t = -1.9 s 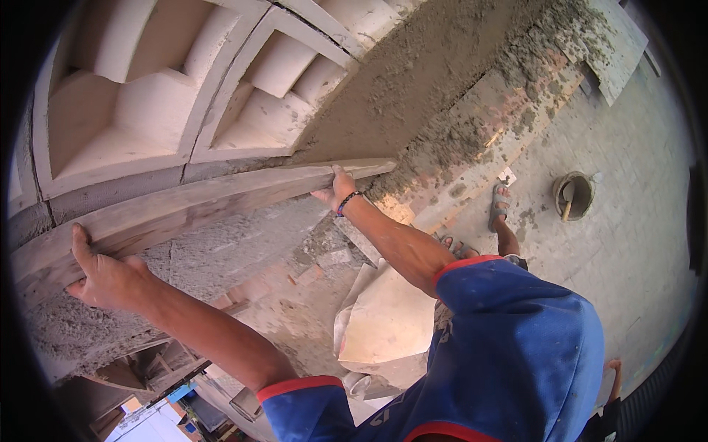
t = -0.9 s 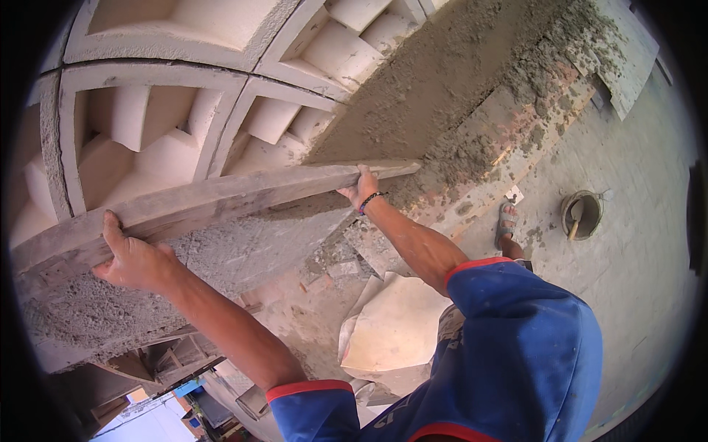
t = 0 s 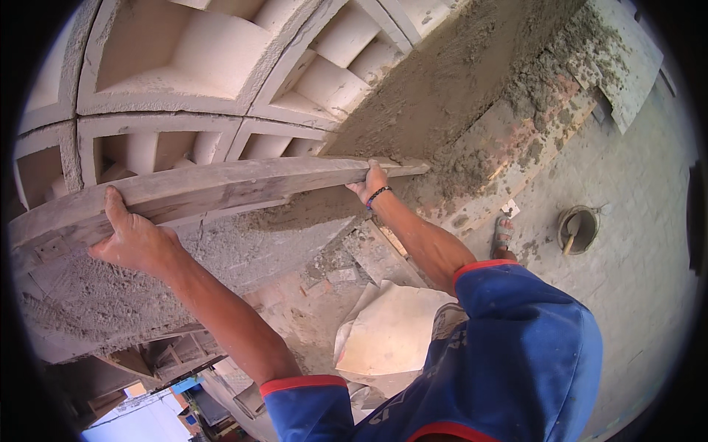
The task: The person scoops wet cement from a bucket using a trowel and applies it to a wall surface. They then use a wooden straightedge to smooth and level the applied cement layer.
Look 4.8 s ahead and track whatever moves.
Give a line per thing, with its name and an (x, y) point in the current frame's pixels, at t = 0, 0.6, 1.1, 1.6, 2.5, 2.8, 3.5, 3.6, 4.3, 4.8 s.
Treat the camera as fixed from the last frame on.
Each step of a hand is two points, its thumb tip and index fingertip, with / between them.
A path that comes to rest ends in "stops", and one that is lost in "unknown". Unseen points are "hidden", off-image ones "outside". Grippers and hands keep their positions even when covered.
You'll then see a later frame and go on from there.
long wooden straightedge: (227, 186) (230, 171) (235, 161) (244, 146) (365, 53) (259, 104) (233, 300) (238, 306) (300, 291) (310, 269)
left hand: (108, 186)/(97, 211) (96, 162)/(86, 196) (99, 140)/(87, 175) (91, 114)/(82, 160) unknown
right hand: (365, 159)/(363, 164) (376, 152)/(366, 158) (383, 147)/(376, 154) (390, 141)/(380, 147) (428, 86)/(409, 86) (417, 137)/(395, 142) (400, 245)/(398, 225) (382, 262)/(374, 238) (564, 302)/(563, 308) (562, 266)/(563, 262)

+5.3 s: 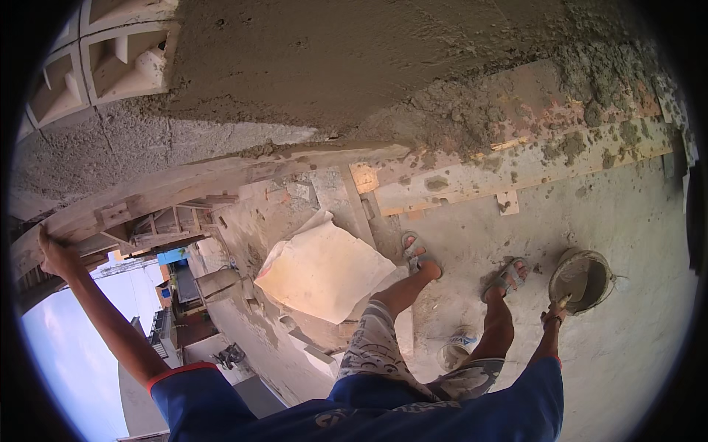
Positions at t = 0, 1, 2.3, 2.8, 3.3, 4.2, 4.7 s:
long wooden straightedge: (199, 181) (178, 191) hidden (220, 182) (124, 228) (56, 219) (113, 160)
wooden-handled metal trowel: (569, 290) (378, 159) (447, 177) (570, 304) (582, 273) stops
left hand: (53, 236)/(40, 220) (74, 229)/(68, 229) unknown
right hand: (552, 303)/(554, 305) (395, 190)/(404, 180) (444, 207)/(454, 194) (557, 314)/(555, 318) (523, 267)/(519, 278) (330, 189)/(347, 194) (270, 123)/(266, 127)

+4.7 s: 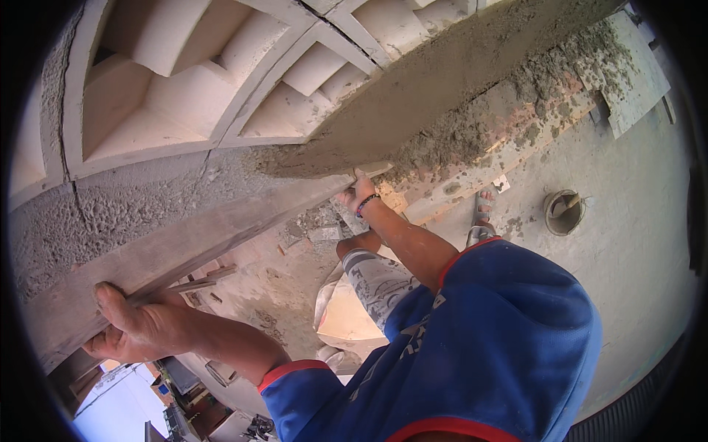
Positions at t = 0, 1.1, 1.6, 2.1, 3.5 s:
long wooden straightedge: (221, 230) (208, 168) (222, 150) (241, 114) outside
left hand: (94, 280)/(82, 303) (89, 163)/(62, 222) (85, 140)/(58, 215) (98, 53)/(53, 139) unknown
right hand: (356, 167)/(342, 172) (351, 146)/(341, 147) (364, 138)/(353, 140) (385, 122)/(372, 127) (455, 71)/(439, 76)

